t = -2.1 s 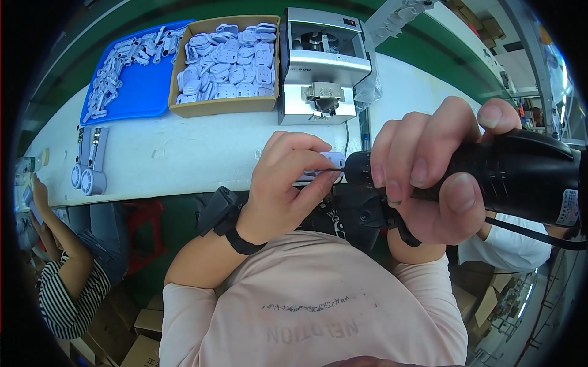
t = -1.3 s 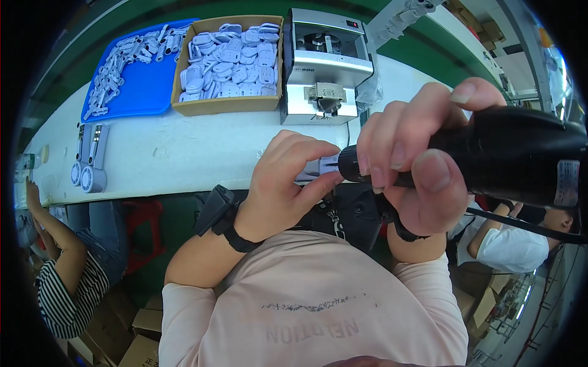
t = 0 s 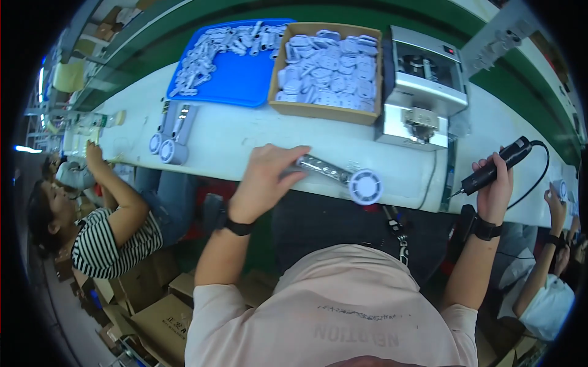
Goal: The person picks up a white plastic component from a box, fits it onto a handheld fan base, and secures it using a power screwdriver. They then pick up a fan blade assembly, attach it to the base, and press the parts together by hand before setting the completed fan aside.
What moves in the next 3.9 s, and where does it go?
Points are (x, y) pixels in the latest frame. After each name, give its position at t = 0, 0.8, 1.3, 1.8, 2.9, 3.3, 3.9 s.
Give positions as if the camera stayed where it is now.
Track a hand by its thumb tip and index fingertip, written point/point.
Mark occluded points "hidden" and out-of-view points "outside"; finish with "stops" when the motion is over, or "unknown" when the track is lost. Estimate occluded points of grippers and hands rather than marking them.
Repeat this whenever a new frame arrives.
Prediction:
black electric screwdriver: (494, 166) (477, 167) stops
white handheld fan: (338, 175) (376, 183) (376, 183) (375, 182) (377, 179) (374, 178) (366, 195)
white oblong button panel: hidden (231, 50) (312, 143) (368, 182) (371, 175) (371, 176) (361, 192)
left hand: (304, 177)/(306, 150) (232, 57)/(233, 49) (307, 147)/(310, 129) (352, 187)/(357, 165) (359, 179)/(362, 170) (356, 180)/(361, 171) (354, 194)/(361, 176)
right hand: (499, 154)/(498, 147) (486, 171)/(489, 166) (442, 208)/(448, 181) (378, 194)/(380, 180) (379, 188)/(382, 174) (377, 190)/(381, 175) (374, 204)/(376, 191)

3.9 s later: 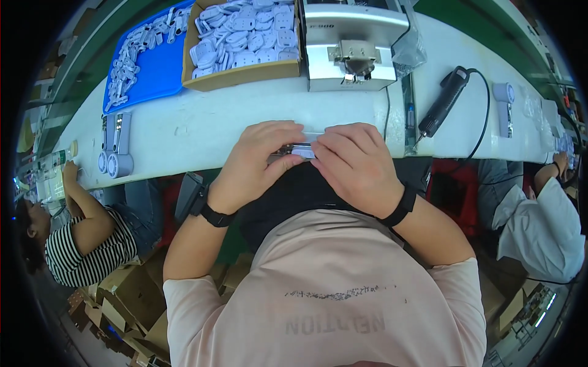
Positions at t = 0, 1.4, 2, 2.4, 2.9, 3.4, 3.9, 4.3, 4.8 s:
white handheld fan: (314, 150) (320, 153) (316, 155) (318, 150) (329, 200) (336, 175) (339, 179) (342, 179) (332, 201)
white oblong button panel: (306, 149) (310, 161) (309, 163) (311, 159) (323, 191) (328, 164) (333, 171) (330, 182) (326, 198)
left hand: (300, 153)/(303, 131) (308, 168)/(308, 139) (305, 171)/(310, 138) (305, 168)/(310, 134) (306, 203)/(306, 180) (332, 182)/(329, 164) (331, 184)/(336, 171) (330, 182)/(334, 169) (313, 211)/(304, 184)
right hand: (324, 159)/(320, 144) (330, 164)/(319, 140) (326, 170)/(320, 144) (326, 165)/(320, 139) (348, 221)/(344, 181) (345, 185)/(357, 154) (345, 185)/(355, 154) (347, 184)/(357, 154) (354, 209)/(359, 179)

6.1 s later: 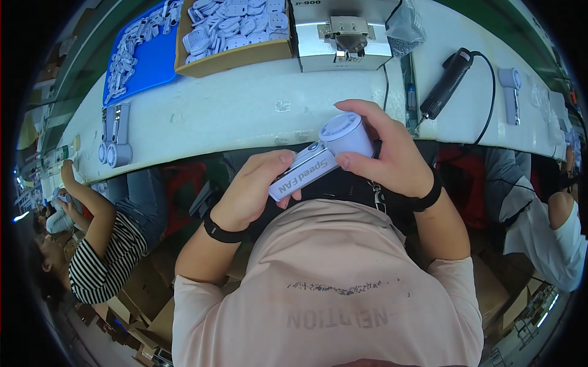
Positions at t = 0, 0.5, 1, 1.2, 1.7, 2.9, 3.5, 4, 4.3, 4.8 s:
black electric screwdriver: (447, 83) (447, 83) (447, 83) (447, 83) (447, 83) (447, 83) (447, 83) (443, 85) (476, 97) (509, 96)
white handheld fan: (322, 158) (235, 127) (92, 135) (99, 135) (90, 123) stops
white handheld fan: (512, 93) (512, 93) (512, 93) (512, 93) (504, 91) (333, 114) (331, 115) (331, 115) (334, 116) (329, 110)
white oblong button panel: (306, 153) (240, 134) hidden hidden hidden hidden hidden hidden hidden hidden
white rounded end cap: hidden hidden hidden hidden hidden (258, 42) (341, 111) (341, 114) (342, 119) (340, 108)
left hand: (290, 158)/(308, 165) (238, 158)/(242, 143) (92, 166)/(90, 165) (94, 153)/(103, 151) (114, 138)/(112, 128) (259, 49)/(251, 28) (345, 134)/(350, 109) (343, 137)/(352, 115) (346, 136)/(349, 111) (346, 132)/(345, 108)
right hand: (344, 165)/(341, 107) (349, 134)/(348, 78) (336, 131)/(335, 90) (332, 128)/(339, 90) (505, 110)/(516, 113) (339, 134)/(338, 97) (342, 139)/(337, 97) (450, 79)/(458, 88) (455, 89)/(472, 70) (442, 71)/(482, 34)

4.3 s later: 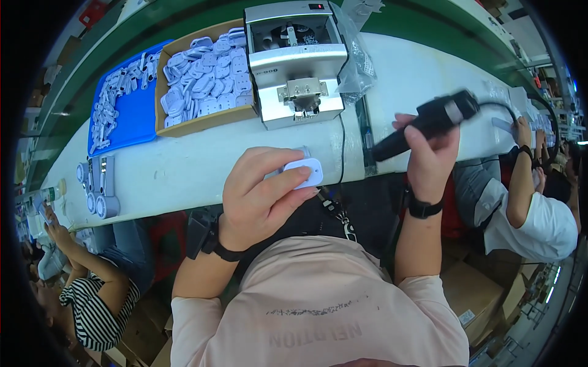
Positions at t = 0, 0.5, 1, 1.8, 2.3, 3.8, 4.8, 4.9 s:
black electric screwdriver: (425, 126) (441, 133) (342, 54) (400, 133) (381, 148) (386, 183) (403, 116) (406, 119)
white handheld fan: (297, 170) (289, 165) (294, 170) (299, 169) (307, 170) (309, 167) (276, 169) (274, 167)
white rounded end cap: (303, 173) (305, 165) (316, 170) (325, 163) (335, 169) (333, 164) (326, 159) (327, 157)
left hand: (308, 186)/(307, 168) (308, 183)/(304, 165) (313, 183)/(305, 160) (318, 174)/(312, 150) (326, 183)/(316, 152) (329, 184)/(324, 166) (287, 169)/(297, 143) (224, 128)/(221, 113)
right hand: (404, 124)/(421, 100) (379, 123)/(413, 80) (295, 81)/(304, 40) (392, 173)/outside (386, 214)/(409, 41) (372, 252)/(409, 83) (402, 109)/(416, 97) (405, 111)/(418, 99)

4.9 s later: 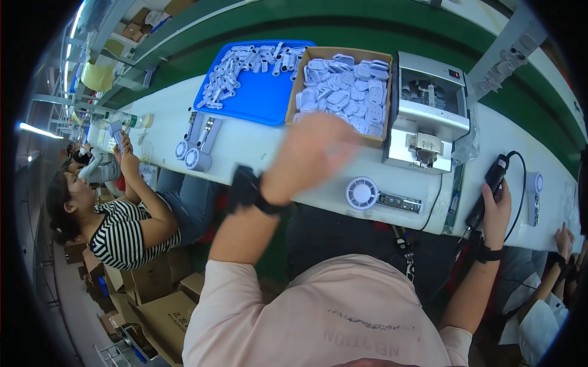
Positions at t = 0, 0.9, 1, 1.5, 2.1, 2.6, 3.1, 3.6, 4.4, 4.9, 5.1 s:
white oblong button panel: hidden (361, 225) (367, 226) (387, 198) (391, 196) (394, 218) (354, 213) (330, 189) (355, 215) stops
small manual screwdriver: hidden (452, 200) (452, 200) (452, 200) (452, 200) (452, 200) (456, 192) (473, 212) (408, 196) (390, 191) (377, 184)
left hand: (350, 147)/(353, 133) (346, 213)/(354, 213) (352, 219)/(359, 218) (376, 203)/(386, 187) (377, 206)/(386, 188) (372, 221)/(385, 198) (346, 214)/(346, 199) (326, 200)/(323, 186) (349, 217)/(349, 203) stops
right hand: (489, 184)/(502, 177) (383, 238)/(382, 220) (384, 237)/(382, 223) (396, 209)/(397, 198) (400, 205)/(401, 193) (406, 221)/(409, 210) (453, 201)/(461, 206) (468, 216)/(476, 207) (400, 203)/(407, 187) (380, 197)/(390, 187) (369, 194)/(380, 181)

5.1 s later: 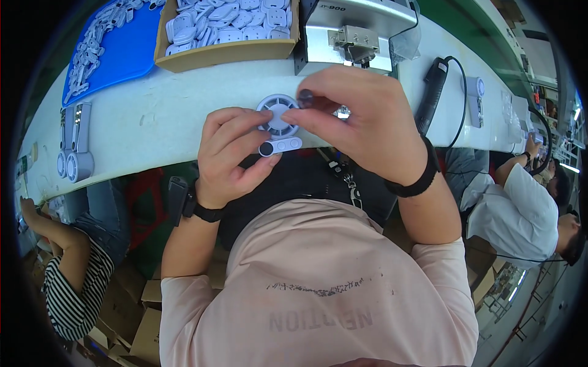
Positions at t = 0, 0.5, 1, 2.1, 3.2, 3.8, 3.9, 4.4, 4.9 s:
white handheld fan: (304, 115) (295, 114) (294, 113) (306, 114) (312, 115) (314, 117) (314, 117) (315, 119) (315, 128)
white oblong button panel: (280, 146) (284, 140) (282, 138) (277, 126) (315, 116) (315, 120) stops
small manual screwdriver: (307, 98) (274, 92) (272, 84) hidden hidden hidden hidden hidden hidden
left hand: (274, 153)/(267, 134) (275, 149)/(269, 131) (274, 145)/(268, 128) (268, 139)/(265, 116) (301, 131)/(307, 103) (303, 131)/(311, 111) (303, 131)/(311, 112) (304, 133)/(310, 113) (302, 142)/(310, 124)
right hand: (296, 117)/(307, 95) (276, 104)/(285, 87) (293, 93)/(312, 83) (403, 106)/(410, 97) (331, 127)/(329, 111) (330, 132)/(330, 116) (333, 132)/(337, 118) (338, 130)/(346, 121) (329, 139)/(329, 115)

